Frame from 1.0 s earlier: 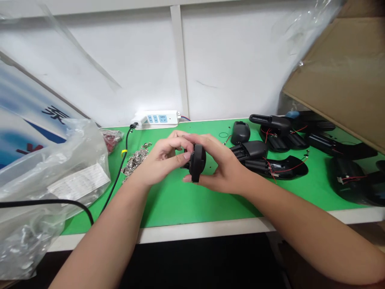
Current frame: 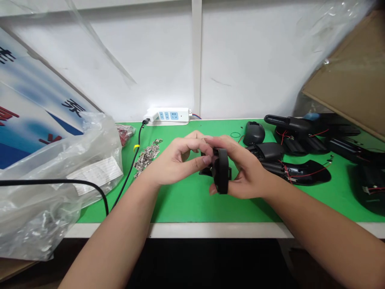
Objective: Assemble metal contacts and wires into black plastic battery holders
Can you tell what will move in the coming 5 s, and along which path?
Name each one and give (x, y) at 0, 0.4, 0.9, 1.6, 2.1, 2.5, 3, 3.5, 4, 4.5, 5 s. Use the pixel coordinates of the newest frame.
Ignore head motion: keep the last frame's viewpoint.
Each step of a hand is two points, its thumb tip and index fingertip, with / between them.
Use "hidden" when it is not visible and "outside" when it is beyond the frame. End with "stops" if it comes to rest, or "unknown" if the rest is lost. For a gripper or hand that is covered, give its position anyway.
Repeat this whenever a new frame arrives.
black plastic battery holder: (220, 169) (210, 170) (217, 163) (218, 169) (220, 173) (219, 175) (221, 179) (236, 152) (225, 157) (210, 166) (220, 157)
left hand: (214, 164)/(212, 163) (209, 164)/(205, 169) (211, 163)/(205, 170) (204, 168)/(201, 181) (206, 174)/(205, 183) (210, 174)/(207, 182) (214, 181)/(203, 177) (225, 165)/(215, 166) (218, 163)/(217, 166) (206, 174)/(194, 175) (216, 171)/(206, 175)
right hand: (209, 195)/(205, 141) (207, 189)/(195, 154) (210, 191)/(203, 144) (213, 201)/(200, 154) (214, 202)/(199, 155) (215, 200)/(198, 160) (218, 218)/(201, 164) (224, 189)/(219, 137) (211, 187)/(212, 140) (211, 181)/(202, 144) (211, 186)/(203, 153)

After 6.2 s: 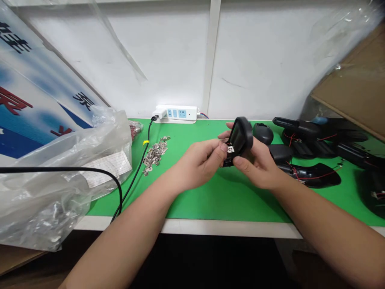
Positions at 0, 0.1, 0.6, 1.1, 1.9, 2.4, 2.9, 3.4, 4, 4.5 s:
black plastic battery holder: (239, 141) (238, 144) (226, 176) (228, 165) (240, 146) (240, 152) (233, 153) (233, 155) (235, 159) (233, 158)
red wire with metal contact: (230, 149) (228, 152) hidden hidden (226, 158) (225, 163) (222, 161) (222, 160) hidden hidden
left hand: (229, 147)/(220, 166) (229, 149)/(220, 167) (218, 153)/(207, 156) (220, 150)/(211, 165) (223, 160)/(218, 174) (224, 163)/(217, 176) (223, 166)/(214, 173) (216, 169)/(214, 178) (216, 168)/(214, 180) (216, 168)/(211, 178)
right hand: (233, 161)/(226, 129) (228, 166)/(229, 129) (225, 191)/(217, 160) (224, 188)/(219, 155) (235, 169)/(223, 134) (230, 180)/(220, 149) (225, 181)/(219, 156) (227, 182)/(223, 141) (228, 184)/(221, 151) (226, 179)/(221, 142)

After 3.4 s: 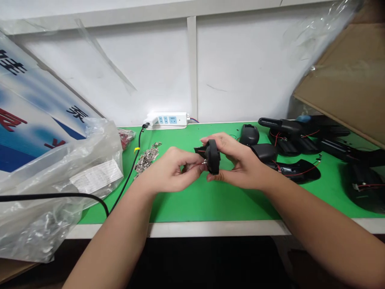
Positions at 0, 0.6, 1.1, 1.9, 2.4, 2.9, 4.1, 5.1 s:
black plastic battery holder: (211, 157) (213, 161) (211, 161) (213, 166) (213, 161) (216, 173) (214, 169) (214, 170)
left hand: (199, 171)/(197, 181) (198, 171)/(197, 183) (199, 171)/(194, 180) (197, 168)/(197, 175) (196, 165)/(190, 173) (200, 176)/(196, 180) (154, 159)/(155, 156) (141, 196)/(141, 198)
right hand: (207, 184)/(198, 145) (210, 185)/(198, 155) (208, 181)/(198, 147) (207, 181)/(201, 145) (207, 176)/(203, 141) (207, 186)/(200, 152) (198, 163)/(209, 166) (204, 155)/(213, 167)

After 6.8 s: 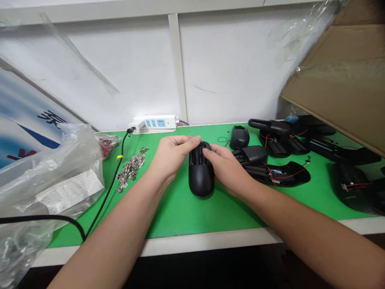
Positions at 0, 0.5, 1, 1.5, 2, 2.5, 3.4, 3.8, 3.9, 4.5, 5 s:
black plastic battery holder: (201, 169) (201, 171) (206, 171) stops
left hand: (207, 138)/(202, 142) (210, 140)/(202, 144) (205, 139)/(206, 145) (204, 140)/(203, 148) (203, 144)/(204, 148) stops
right hand: (200, 149)/(199, 156) (198, 149)/(196, 154) (200, 149)/(201, 156) (201, 150)/(207, 160) (200, 151)/(205, 161) (201, 149)/(206, 161) (201, 151)/(203, 163) (203, 147)/(204, 159) (203, 148)/(202, 159) (202, 148)/(206, 161) (202, 148)/(205, 161)

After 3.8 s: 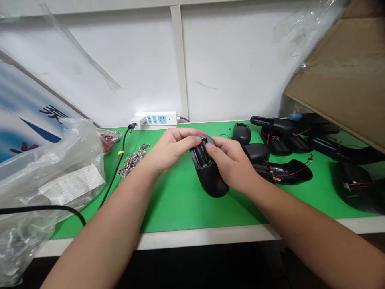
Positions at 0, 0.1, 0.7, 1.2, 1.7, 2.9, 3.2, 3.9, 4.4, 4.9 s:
left hand: (203, 139)/(207, 138) (203, 140)/(207, 139) (204, 140)/(207, 139) (204, 140)/(207, 139) (205, 143)/(206, 139) (208, 144)/(206, 147) (207, 145)/(206, 145) (198, 144)/(209, 137) (198, 144)/(209, 142) (194, 140)/(207, 142)
right hand: (204, 143)/(205, 156) (204, 144)/(203, 156) (203, 144)/(207, 157) (203, 144)/(206, 157) (204, 150)/(204, 160) (204, 156)/(205, 162) (205, 155)/(208, 164) (207, 147)/(214, 164) (205, 148)/(209, 164) (204, 145)/(206, 160)

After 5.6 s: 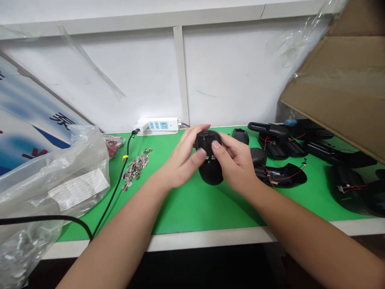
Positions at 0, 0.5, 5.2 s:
black plastic battery holder: (210, 157) (207, 153) (213, 168)
left hand: (205, 153)/(210, 126) (216, 176)/(210, 120) (188, 194)/(182, 163)
right hand: (210, 141)/(201, 139) (216, 152)/(201, 134) (228, 143)/(199, 141)

